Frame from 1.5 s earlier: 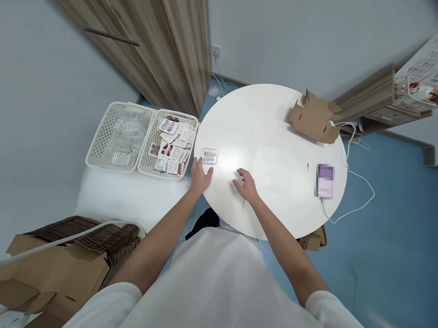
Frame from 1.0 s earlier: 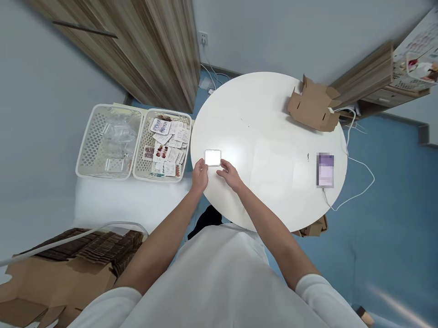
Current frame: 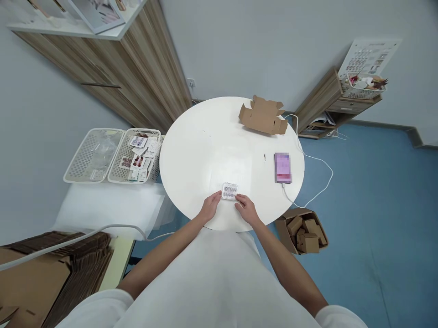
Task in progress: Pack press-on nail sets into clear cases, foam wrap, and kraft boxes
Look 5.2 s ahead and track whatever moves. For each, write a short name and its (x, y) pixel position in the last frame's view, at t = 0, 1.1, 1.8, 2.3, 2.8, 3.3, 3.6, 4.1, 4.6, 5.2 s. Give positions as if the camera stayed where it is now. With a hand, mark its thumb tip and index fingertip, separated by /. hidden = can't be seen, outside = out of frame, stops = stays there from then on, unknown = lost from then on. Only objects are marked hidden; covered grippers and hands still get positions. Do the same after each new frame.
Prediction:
white foam wrap sheet: (235, 176) (231, 181) (231, 182) (230, 183) (230, 185) stops
left hand: (219, 196)/(222, 192) (216, 206)/(219, 207) (215, 198)/(222, 193) (223, 207)/(225, 200) (227, 208)/(227, 204) (224, 199)/(221, 202) (218, 199)/(217, 198) (226, 211)/(228, 197) (228, 204)/(228, 200) (212, 194)/(212, 185)
right hand: (237, 204)/(234, 197) (238, 214)/(238, 206) (242, 200)/(238, 196) (234, 207)/(233, 200) (236, 208)/(236, 205) (238, 195)/(235, 194) (245, 197)/(243, 192) (235, 210)/(231, 200) (236, 204)/(234, 198) (245, 187)/(250, 178)

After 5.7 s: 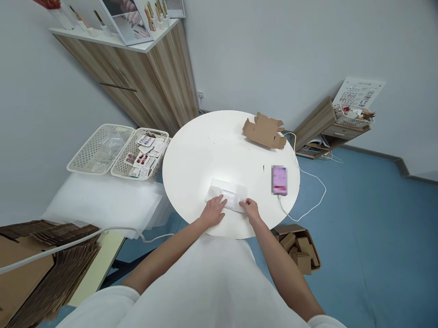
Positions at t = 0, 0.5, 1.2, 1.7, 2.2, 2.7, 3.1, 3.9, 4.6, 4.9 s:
white foam wrap sheet: (227, 195) (227, 197) (222, 199) (227, 198) (228, 197) (226, 197) (223, 202) (212, 212) stops
left hand: (224, 214)/(228, 202) (229, 219)/(234, 205) (215, 205)/(202, 201) (223, 210)/(221, 208) (229, 222)/(233, 215) (224, 215)/(228, 203) (216, 221)/(225, 207) (205, 213)/(204, 210) (205, 210)/(204, 208) (204, 209)/(202, 208)
right hand: (241, 203)/(242, 202) (234, 205)/(232, 203) (229, 213)/(228, 202) (226, 213)/(225, 203) (229, 206)/(229, 203) (229, 207)/(229, 203) (223, 219)/(224, 205) (212, 215)/(214, 214) (218, 217)/(228, 209) (223, 220)/(228, 217)

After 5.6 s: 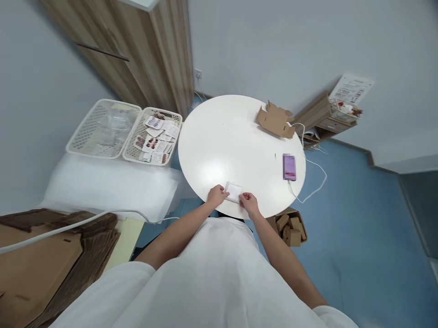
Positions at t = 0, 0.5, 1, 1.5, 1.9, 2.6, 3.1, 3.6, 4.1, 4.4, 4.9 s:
white foam wrap sheet: (233, 192) (236, 184) (224, 181) (202, 160) (193, 150) stops
kraft cardboard mailer box: (36, 269) (36, 269) (36, 269) (36, 269) (36, 269) (36, 269) (36, 269) (36, 269) outside outside outside
left hand: (229, 194)/(224, 192) (229, 189)/(227, 185) (218, 187)/(215, 182) (194, 166)/(195, 163) (188, 160)/(187, 154) (189, 168)/(188, 161) (186, 196)/(177, 187) (134, 237)/(108, 235) (66, 279)/(56, 272) (69, 279)/(62, 271) (17, 308)/(35, 286)
right hand: (240, 196)/(243, 195) (242, 189)/(244, 184) (232, 185)/(232, 180) (208, 167)/(210, 163) (199, 156)/(202, 152) (202, 167)/(208, 159) (203, 185)/(208, 171) (148, 220)/(147, 198) (70, 243)/(66, 228) (61, 235)/(68, 233) (40, 264)/(58, 249)

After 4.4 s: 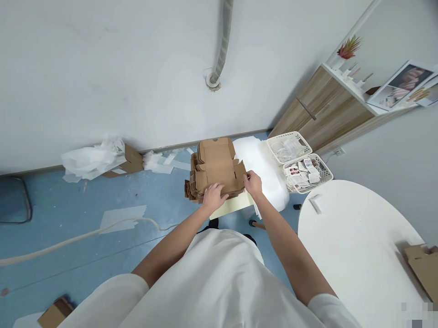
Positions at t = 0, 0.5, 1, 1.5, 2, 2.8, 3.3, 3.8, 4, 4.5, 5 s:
kraft cardboard mailer box: (219, 167) (218, 163) (228, 166) (230, 165) (258, 163) (358, 275) (351, 283) (344, 275) (343, 273) (348, 277) (339, 269)
left hand: (227, 195)/(225, 188) (219, 186)/(222, 184) (223, 188)/(228, 184) (214, 191)/(209, 174) (226, 187)/(206, 168) (323, 246)/(323, 243) (337, 267)/(337, 248) (325, 271)/(327, 274) (327, 269)/(337, 270) (327, 274)/(352, 267) (325, 261)/(326, 235)
right hand: (246, 176)/(245, 177) (244, 183)/(240, 180) (250, 174)/(251, 168) (256, 177)/(259, 166) (284, 182)/(289, 171) (387, 327)/(389, 320) (370, 326)/(377, 326) (366, 294)/(369, 284) (367, 297)/(366, 283) (364, 298)/(369, 287) (335, 294)/(356, 279)

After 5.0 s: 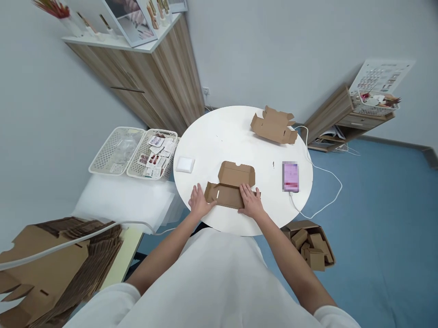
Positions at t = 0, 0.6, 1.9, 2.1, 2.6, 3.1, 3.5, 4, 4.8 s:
kraft cardboard mailer box: (231, 191) (233, 192) (233, 192) (232, 192) (232, 191) (232, 193) (234, 190) (234, 185) (233, 180)
left hand: (216, 202)/(203, 184) (220, 198)/(216, 192) (226, 212)/(221, 185) (227, 213)/(221, 186) (228, 213)/(221, 186) (228, 214)/(221, 186) (230, 211)/(222, 184) (223, 206)/(216, 190) (185, 170)/(179, 162)

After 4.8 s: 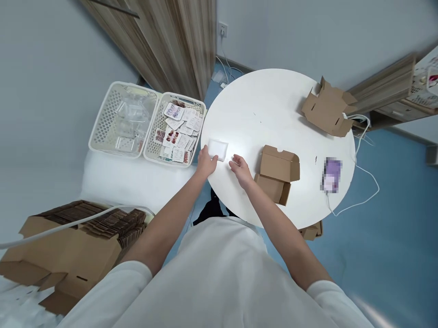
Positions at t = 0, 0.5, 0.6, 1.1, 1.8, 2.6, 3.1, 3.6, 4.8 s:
white foam wrap sheet: (218, 149) (224, 156) (227, 161) (272, 188) (273, 187) (280, 187) (280, 187) hidden hidden
kraft cardboard mailer box: (276, 177) (276, 177) (276, 177) (276, 177) (276, 177) (280, 171) (278, 182) (278, 184) (271, 196)
left hand: (217, 157)/(207, 145) (216, 158)/(215, 152) (221, 163)/(219, 156) (262, 191)/(263, 183) (269, 197)/(268, 182) (261, 167)/(264, 161) (257, 168)/(260, 168) (268, 182)/(262, 173) (259, 200)/(256, 182)
right hand: (231, 162)/(233, 155) (228, 162)/(231, 159) (234, 167)/(237, 164) (278, 196)/(279, 192) (276, 195)/(272, 190) (302, 176)/(297, 164) (301, 190)/(296, 174) (303, 193)/(295, 181) (291, 211)/(291, 196)

